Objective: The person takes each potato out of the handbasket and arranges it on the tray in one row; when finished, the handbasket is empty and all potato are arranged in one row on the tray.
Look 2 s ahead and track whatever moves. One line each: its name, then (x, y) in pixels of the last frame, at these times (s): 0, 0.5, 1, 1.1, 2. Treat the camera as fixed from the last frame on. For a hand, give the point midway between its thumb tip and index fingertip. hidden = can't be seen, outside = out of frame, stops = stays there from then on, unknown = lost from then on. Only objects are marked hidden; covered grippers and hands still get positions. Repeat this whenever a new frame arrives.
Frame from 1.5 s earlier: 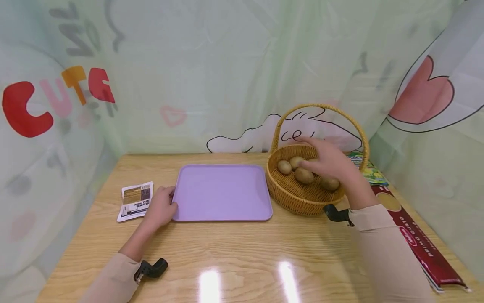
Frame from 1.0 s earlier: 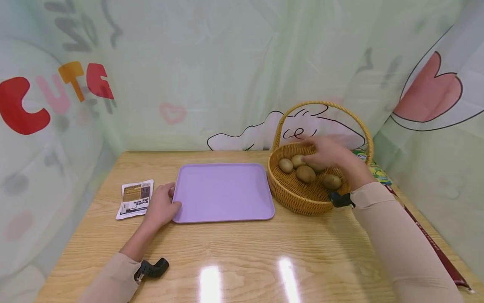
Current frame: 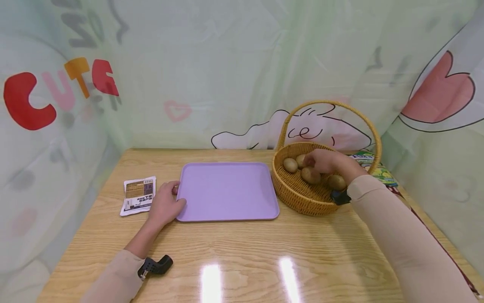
brown potato: (310, 175) (308, 175) (308, 174) (307, 172) (289, 160)
right hand: (319, 171) (317, 173) (315, 169) (314, 167) (299, 154)

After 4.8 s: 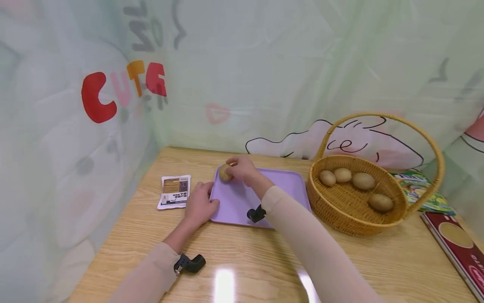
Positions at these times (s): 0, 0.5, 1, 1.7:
right hand: (237, 167) (240, 167) (247, 167) (268, 159)

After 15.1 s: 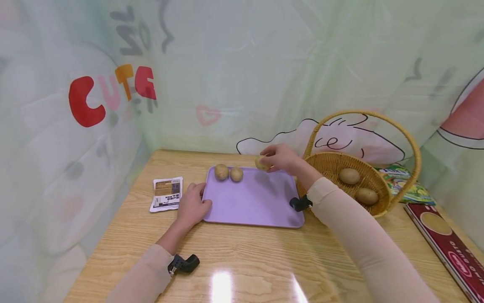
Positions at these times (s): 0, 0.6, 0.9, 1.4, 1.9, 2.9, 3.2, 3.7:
brown potato: (263, 163) (253, 171) (251, 174) stops
right hand: (271, 158) (261, 166) (260, 168) (259, 168) (262, 167) (284, 156) (292, 155) (310, 153)

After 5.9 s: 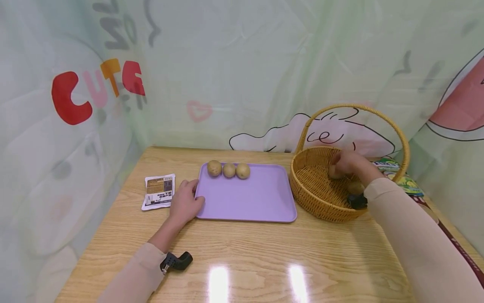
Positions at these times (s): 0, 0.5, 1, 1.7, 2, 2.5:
brown potato: (337, 171) (334, 172) (326, 166) (313, 158) (306, 156) (291, 156)
right hand: (344, 169) (342, 169) (334, 162) (321, 154) (315, 153) (298, 152)

